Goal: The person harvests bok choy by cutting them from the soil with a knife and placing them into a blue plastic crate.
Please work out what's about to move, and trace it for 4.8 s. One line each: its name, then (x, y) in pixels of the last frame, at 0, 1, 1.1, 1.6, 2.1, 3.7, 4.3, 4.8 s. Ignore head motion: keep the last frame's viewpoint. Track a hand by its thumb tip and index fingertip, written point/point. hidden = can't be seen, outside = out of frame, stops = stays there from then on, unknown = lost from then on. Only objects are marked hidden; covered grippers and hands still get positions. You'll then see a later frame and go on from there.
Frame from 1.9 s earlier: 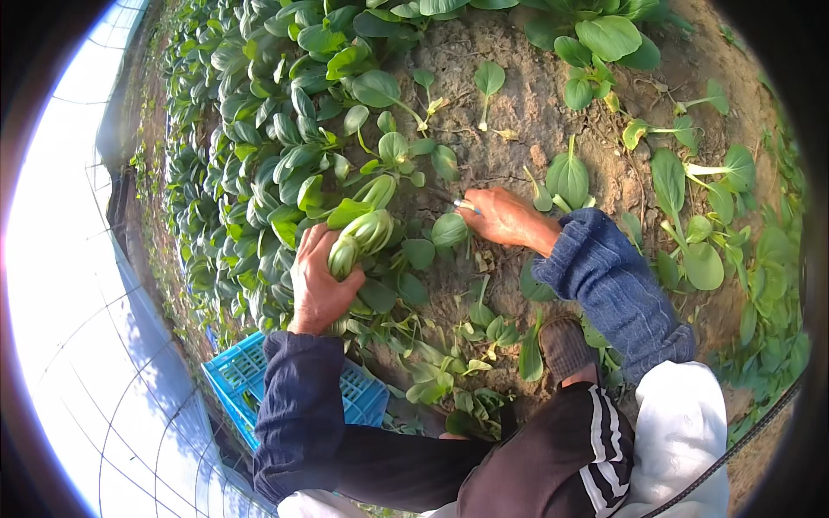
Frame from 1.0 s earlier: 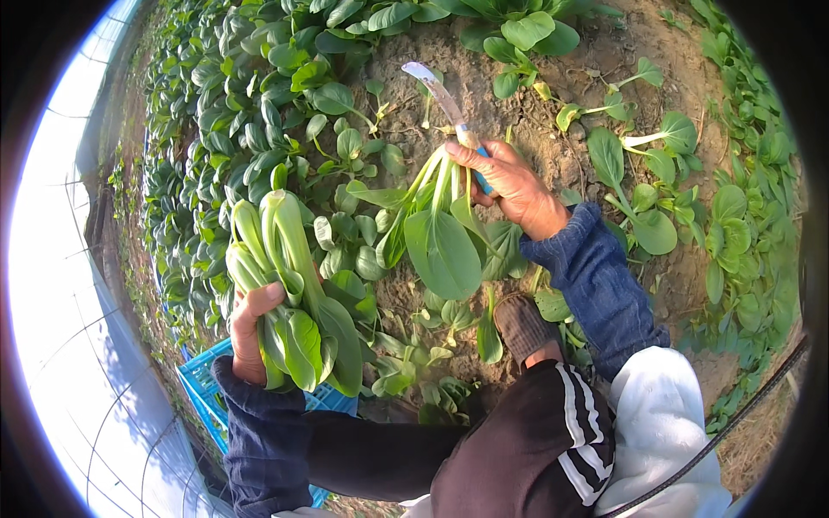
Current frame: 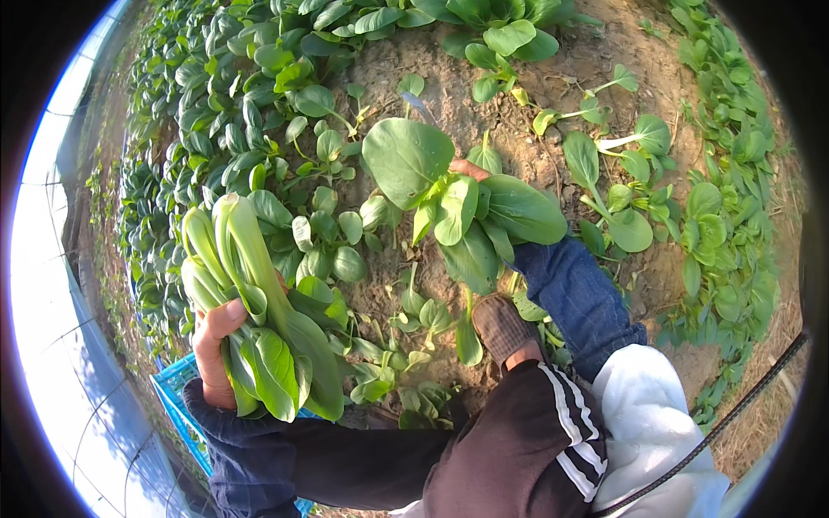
curved knife with blue handle: (425, 114) (409, 186) (411, 200) (482, 134) (416, 109) (390, 192) (382, 239) (353, 223)
bunch of large bok choy: (256, 304) (285, 252) (292, 254) (230, 275) (365, 267) (326, 344) (302, 309) (311, 304)
leafy bok choy head: (460, 201) (501, 273) (514, 280) (528, 221) (435, 246) hidden hidden hidden
left hand: (233, 306)/(254, 261) (281, 253)/(281, 210) (285, 251)/(281, 207) (216, 262)/(223, 219) (360, 273)/(354, 212) (323, 363)/(318, 305) (302, 326)/(302, 287) (311, 334)/(310, 283)
right hand: (447, 160)/(433, 163) (445, 233)/(426, 233) (461, 246)/(435, 257) (480, 150)/(451, 169) (406, 170)/(420, 170) (412, 218)/(416, 230) (402, 264)/(415, 256) (359, 245)/(364, 242)

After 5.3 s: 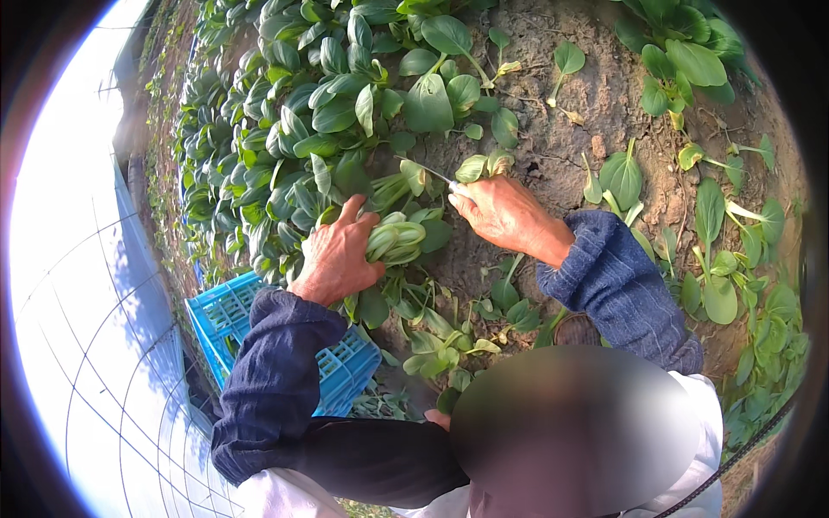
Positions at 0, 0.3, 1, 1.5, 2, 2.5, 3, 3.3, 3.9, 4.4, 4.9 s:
curved knife with blue handle: (443, 179) (453, 183) (458, 179) (472, 160) (495, 130) (568, 200) (391, 136) (219, 279) (108, 288) (175, 378) (214, 426)
bunch of large bok choy: (378, 243) (386, 248) (395, 252) (378, 256) (394, 325) (423, 377) (370, 371) (291, 413) (184, 440) (230, 434) (230, 436)
bok choy head: (373, 188) (381, 193) (386, 197) (381, 208) (414, 200) (492, 143) (368, 257) hidden hidden hidden hidden
left hand: (371, 267)/(374, 222) (382, 274)/(382, 226) (387, 268)/(385, 242) (371, 274)/(370, 234) (371, 342)/(383, 297) (404, 388)/(430, 353) (376, 388)/(342, 351) (317, 414)/(229, 373) (170, 439)/(163, 432) (229, 435)/(219, 424) (226, 442)/(221, 428)
right hand: (454, 199)/(467, 203) (454, 190)/(477, 203) (455, 184)/(483, 197) (469, 211)/(490, 220) (472, 203)/(478, 177) (568, 189)/(543, 190) (417, 275)/(413, 228) (277, 350)/(247, 203) (153, 308)/(159, 283) (203, 395)/(204, 378) (248, 441)/(229, 425)

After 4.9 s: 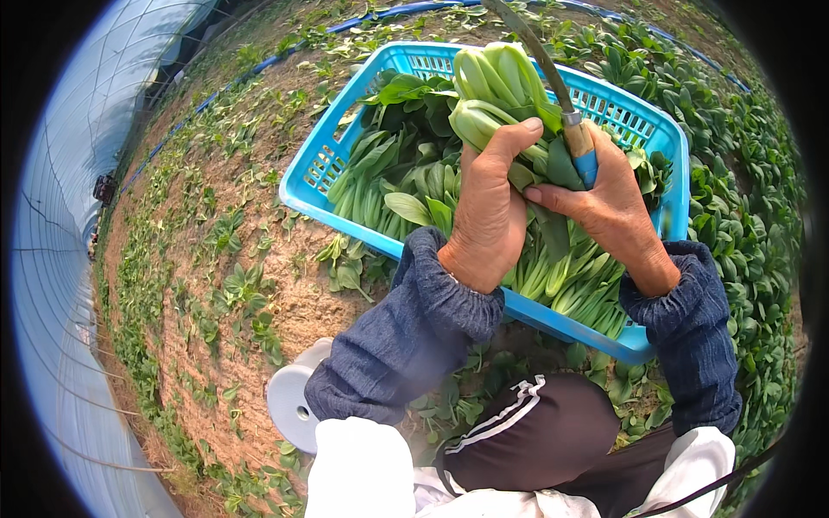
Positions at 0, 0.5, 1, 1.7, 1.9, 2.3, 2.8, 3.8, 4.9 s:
curved knife with blue handle: (562, 98) (543, 89) (430, 198) (399, 185) (407, 196) (405, 136) (574, 72) (775, 289) (700, 369)
bunch of large bok choy: (516, 123) (515, 135) (435, 201) (405, 201) (411, 206) (413, 195) (435, 214) (433, 216) hidden
left hand: (520, 116)/(533, 102) (417, 199)/(436, 201) (450, 147)/(455, 179) (409, 129)/(427, 159) (326, 96)/(367, 114) (272, 107)/(285, 122) (424, 235)/(405, 205) (414, 241)/(405, 231) (687, 342)/(694, 348)
right hand: (531, 189)/(545, 131) (558, 176)/(544, 117) (493, 190)/(447, 160) (445, 196)/(414, 169) (443, 199)/(425, 182) (431, 180)/(425, 155) (562, 101)/(551, 118) (766, 289)/(750, 286) (698, 379)/(682, 387)

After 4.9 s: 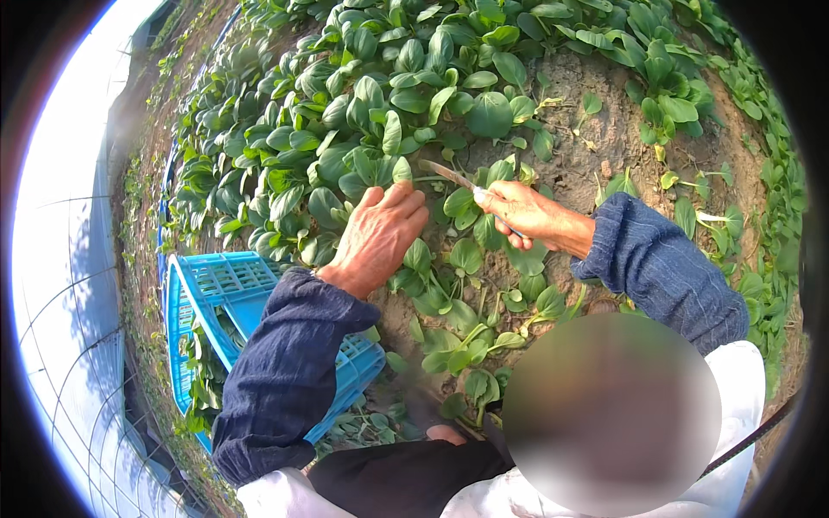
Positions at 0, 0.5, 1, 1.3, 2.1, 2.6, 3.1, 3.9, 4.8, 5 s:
curved knife with blue handle: (466, 184) (436, 212) (448, 238) (466, 135) (457, 264) (455, 268) (425, 262) (420, 268) (412, 235) (397, 236)
bunch of small bok choy: (389, 175) (382, 211) (377, 210) (408, 210) (416, 301) (414, 288) (391, 291) (383, 299) (368, 261) (357, 260)
left hand: (400, 234)/(418, 212) (374, 228)/(375, 216) (367, 223)/(368, 214) (401, 208)/(408, 199) (404, 306)/(407, 292) (404, 294)/(405, 286) (377, 291)/(376, 277) (371, 304)/(373, 279) (357, 259)/(354, 247) (349, 275)/(346, 263)
right hand: (478, 193)/(491, 216) (442, 224)/(455, 234) (451, 239)/(465, 256) (472, 160)/(468, 180) (474, 280)/(487, 279) (472, 283)/(486, 280) (446, 276)/(455, 270) (437, 282)/(449, 280) (423, 249)/(438, 257) (409, 247)/(422, 257)

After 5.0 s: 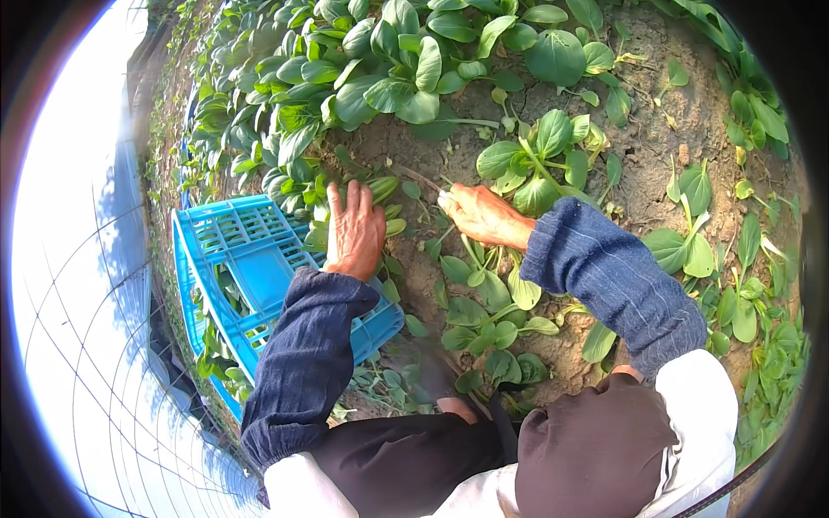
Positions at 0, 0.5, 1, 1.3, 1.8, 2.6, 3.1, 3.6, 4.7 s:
curved knife with blue handle: (430, 185) (434, 189) (443, 205) (484, 109) (502, 106) (532, 104) (561, 125) (576, 84) (528, 97)
bunch of small bok choy: (381, 210) (392, 210) (366, 196) (407, 190) (437, 211) (459, 190) (419, 185) (489, 222) (470, 115)
left hand: (371, 224)/(369, 211) (379, 215)/(381, 187) (369, 216)/(368, 196) (411, 208)/(427, 186) (438, 194)/(463, 178) (478, 207)/(481, 161) (420, 156)/(451, 130) (489, 201)/(496, 174) (459, 97)/(462, 90)
right hand: (442, 201)/(456, 213) (440, 200)/(446, 203) (455, 211)/(471, 228) (486, 148)/(489, 160) (507, 173)/(510, 164) (517, 179)/(524, 167) (569, 198)/(572, 177) (548, 169)/(548, 134) (522, 104)/(521, 119)

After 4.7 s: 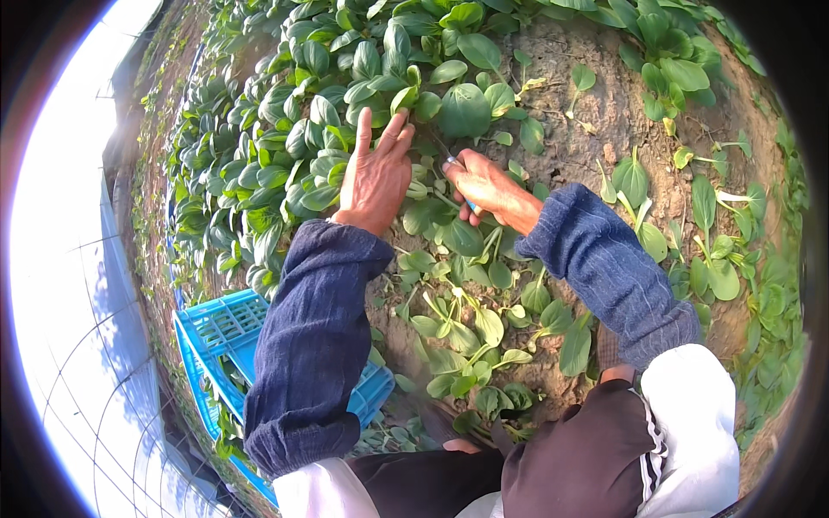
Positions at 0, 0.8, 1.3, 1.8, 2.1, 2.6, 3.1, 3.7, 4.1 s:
curved knife with blue handle: (449, 157) (440, 183) (454, 141) (435, 148) (420, 173) (411, 176) (396, 179) (436, 133) (432, 138)
bunch of small bok choy: (404, 188) (377, 186) (386, 240) (402, 247) (406, 258) (353, 207) (343, 214) (340, 233) (371, 216)
left hand: (391, 175)/(393, 167) (372, 188)/(374, 178) (401, 252)/(401, 219) (420, 243)/(422, 221) (424, 260)/(425, 233) (344, 220)/(348, 196) (340, 229)/(340, 206) (351, 237)/(352, 207) (374, 236)/(373, 186)
right hand: (445, 166)/(450, 178) (442, 193)/(452, 209) (455, 183)/(459, 189) (440, 196)/(441, 200) (437, 228)/(440, 220) (413, 190)/(429, 204) (400, 187)/(418, 205) (435, 180)/(436, 177) (444, 194)/(455, 181)

